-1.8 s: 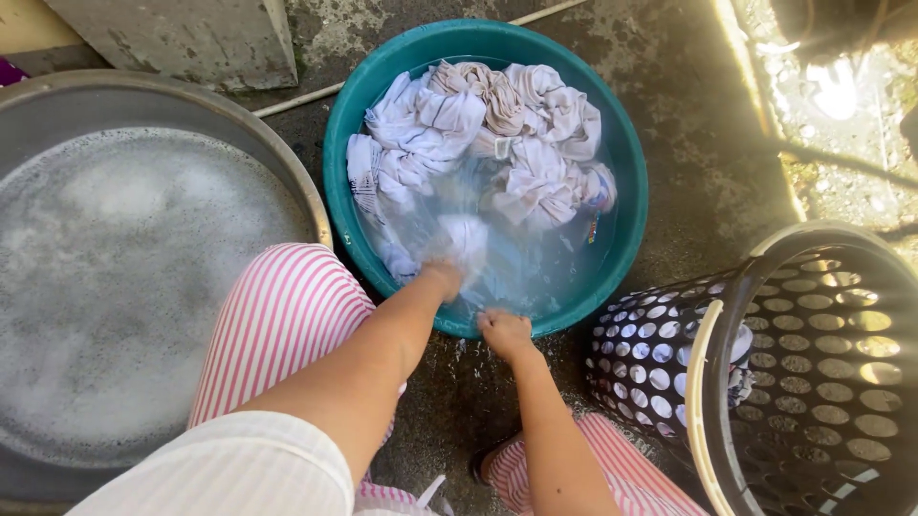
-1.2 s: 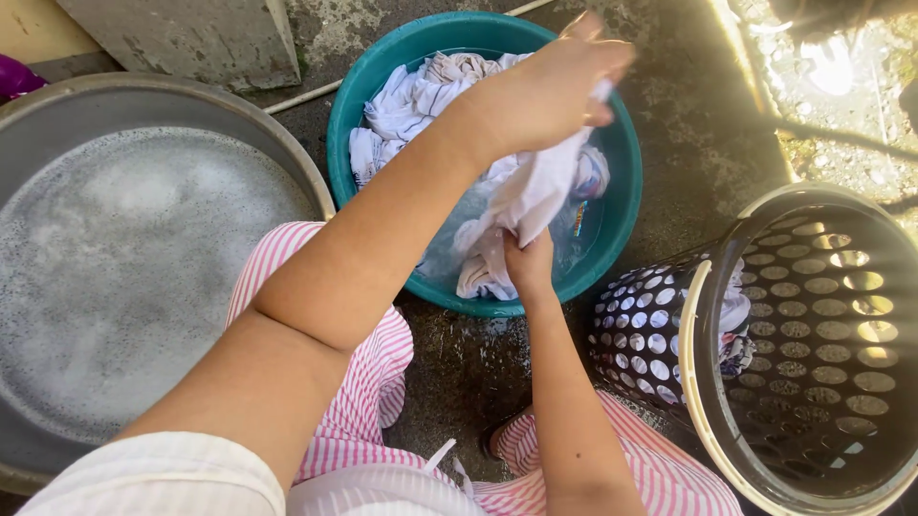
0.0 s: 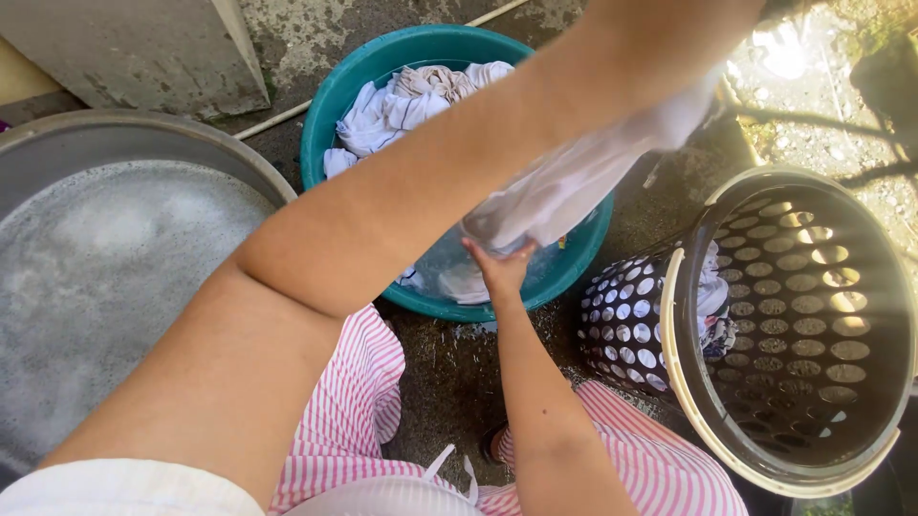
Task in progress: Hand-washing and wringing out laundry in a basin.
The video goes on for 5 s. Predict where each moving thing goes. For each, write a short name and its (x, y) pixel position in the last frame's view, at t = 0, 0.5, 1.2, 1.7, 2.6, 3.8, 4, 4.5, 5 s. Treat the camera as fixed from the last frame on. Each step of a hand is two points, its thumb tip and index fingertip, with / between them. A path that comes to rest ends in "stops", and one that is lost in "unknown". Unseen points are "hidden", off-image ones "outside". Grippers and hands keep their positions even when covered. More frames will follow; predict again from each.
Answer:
white garment: (581, 172) (479, 130) (583, 137) (489, 148) (579, 250) (541, 225) (523, 243) (520, 263) (509, 273)
right hand: (466, 242)/(531, 228) (599, 169)/(595, 156) (648, 111)/(621, 85) (540, 241)/(504, 251) (536, 218)/(490, 211) (520, 239)/(560, 195) (494, 276)/(519, 237) (476, 323)/(452, 292) (457, 311)/(435, 289)

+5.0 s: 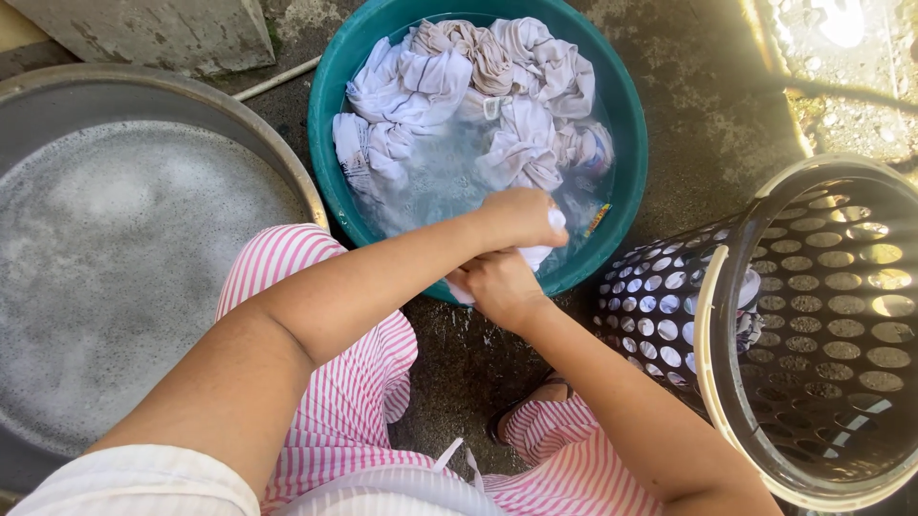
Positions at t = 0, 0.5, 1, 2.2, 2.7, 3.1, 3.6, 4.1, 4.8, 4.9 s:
white garment: (528, 251) (730, 187) (748, 332) stops
white garment with thin dark line: (522, 146) (522, 146) (522, 146) (523, 183) (676, 143) (572, 73) (620, 137) (574, 161) (567, 203) (565, 203)
left hand: (563, 242)/(549, 217) (775, 123)/(768, 122) (636, 149)/(611, 143) (534, 253)/(524, 227) outside unknown
right hand: (474, 291)/(452, 267) (715, 286)/(731, 273) (581, 223)/(580, 220) (523, 260)/(555, 242) (493, 225)/(582, 199) (596, 170)/(592, 152) (719, 110)/(695, 80) (646, 210)/(622, 192) (584, 209)/(553, 204) (583, 204)/(553, 199)

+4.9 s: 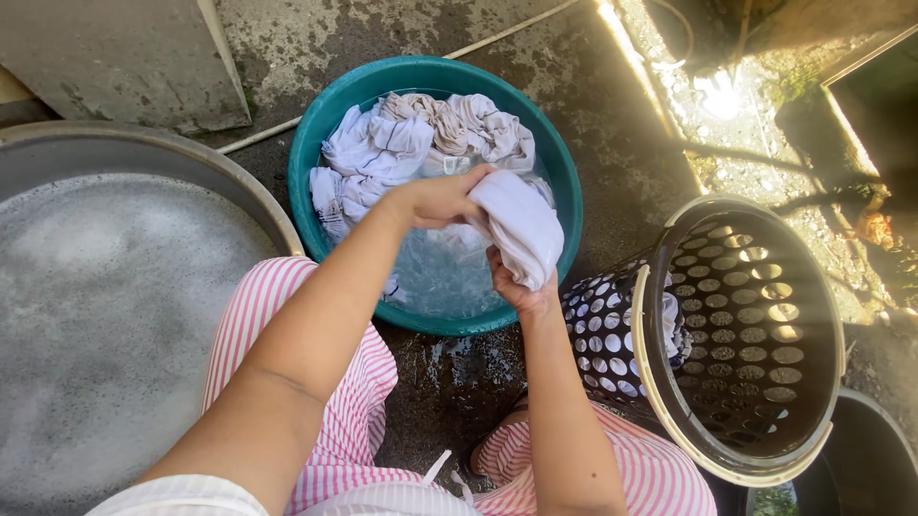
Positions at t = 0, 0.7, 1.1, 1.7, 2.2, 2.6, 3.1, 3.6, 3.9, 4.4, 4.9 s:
white garment with thin dark line: (519, 225) (511, 246) (518, 221) (535, 243) (494, 268) (489, 282) (546, 245) (670, 343) stops
pale beige garment: hidden hidden hidden hidden hidden (472, 200) (472, 200) (472, 200) (487, 209) (462, 240) (496, 259)
left hand: (483, 213)/(505, 175) (532, 256)/(528, 218) (505, 179)/(507, 176) (541, 195)/(555, 223) (535, 227)/(532, 226) (529, 271)/(523, 261) (595, 195)/(584, 196) (590, 230)/(582, 201) (458, 231)/(459, 225) (442, 290)/(445, 285) (524, 220)/(515, 220)
right hand: (534, 229)/(509, 226) (530, 240)/(476, 237) (548, 207)/(520, 196) (521, 255)/(554, 207) (474, 279)/(476, 254) (462, 309)/(453, 287) (556, 273)/(574, 253) (595, 241)/(601, 231) (483, 305)/(485, 298) (475, 310)/(475, 303) (455, 295)/(512, 258)

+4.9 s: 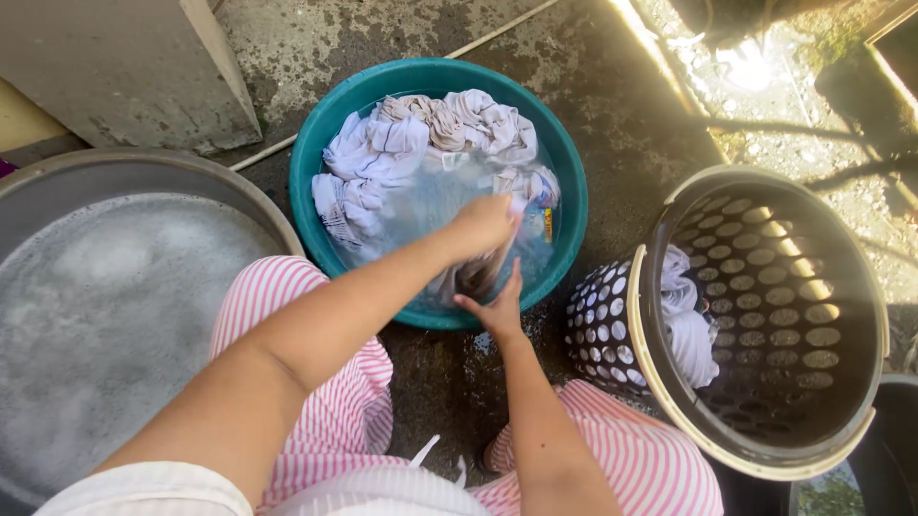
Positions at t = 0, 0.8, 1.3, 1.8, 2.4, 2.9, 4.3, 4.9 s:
pale beige garment: (485, 261) (474, 199) (521, 221) (458, 202) (493, 250) (502, 195) (482, 304) (576, 228)
left hand: (518, 219)/(511, 219) (389, 91)/(381, 96) (462, 204)/(500, 231) (423, 149)/(449, 150) (516, 254)/(516, 235) (458, 156)/(483, 162) (510, 279)/(504, 273) (604, 183)/(585, 199)
right hand: (456, 300)/(516, 259) (572, 226)/(555, 206) (554, 208)/(531, 189) (484, 227)/(461, 220) (517, 227)/(464, 225) (516, 191)/(528, 170) (448, 328)/(427, 314) (535, 284)/(521, 266)

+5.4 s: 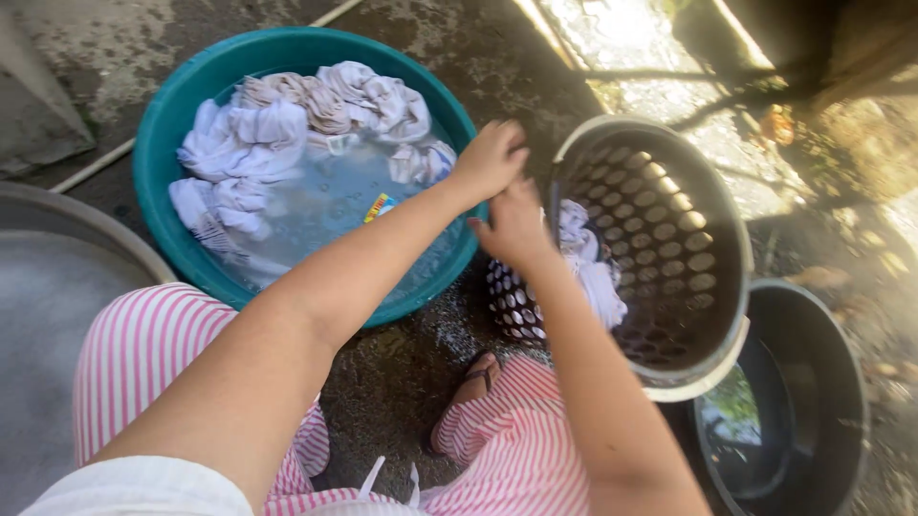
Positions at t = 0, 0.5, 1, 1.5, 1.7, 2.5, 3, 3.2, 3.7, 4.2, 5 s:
white garment with blue and pink print: (422, 162) (431, 169) (425, 186) (423, 225) (422, 229) (408, 194) (412, 212) (381, 175) (421, 232) (391, 198) (371, 241)
left hand: (525, 154)/(515, 144) (408, 197)/(407, 175) (415, 256)/(413, 253) (415, 260)/(410, 255) (446, 201)/(445, 190) (304, 137)/(291, 157) (335, 184)/(405, 173) (315, 115)/(350, 111) (441, 230)/(446, 215) (353, 138)/(384, 136) (427, 204)/(426, 211)
right hand: (471, 230)/(484, 191) (413, 293)/(416, 296) (418, 291)/(419, 295) (415, 280)/(429, 250) (404, 272)/(456, 214) (481, 183)/(471, 172) (459, 190)/(444, 172) (419, 193)/(413, 189) (428, 198)/(380, 194) (438, 181)/(451, 162) (353, 298)/(339, 282)

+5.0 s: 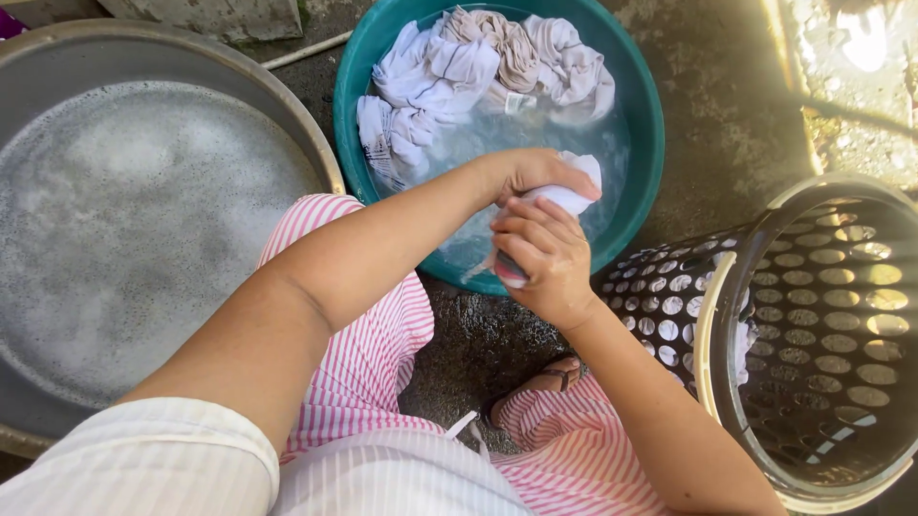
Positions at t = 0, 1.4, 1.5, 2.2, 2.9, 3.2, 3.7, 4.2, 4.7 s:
white garment with blue and pink print: (545, 212) (742, 294) stops
white garment with dark print: (376, 136) (376, 136) (376, 136) (423, 199) (717, 211) (622, 138) (616, 198) (540, 144) (568, 254)
left hand: (592, 189)/(582, 195) (702, 191)/(675, 175) (635, 187)/(610, 184) (510, 244)/(500, 227) outside outside (542, 238)/(541, 161) (514, 130)/(528, 93) (559, 316)/(600, 257)
right hand: (498, 259)/(497, 241) (650, 250)/(685, 212) (609, 249)/(622, 229) (494, 283)/(499, 267) (513, 206)/(548, 191) (635, 202)/(629, 193) (669, 174)/(647, 147) (580, 198)/(539, 182) (587, 203)/(519, 184)

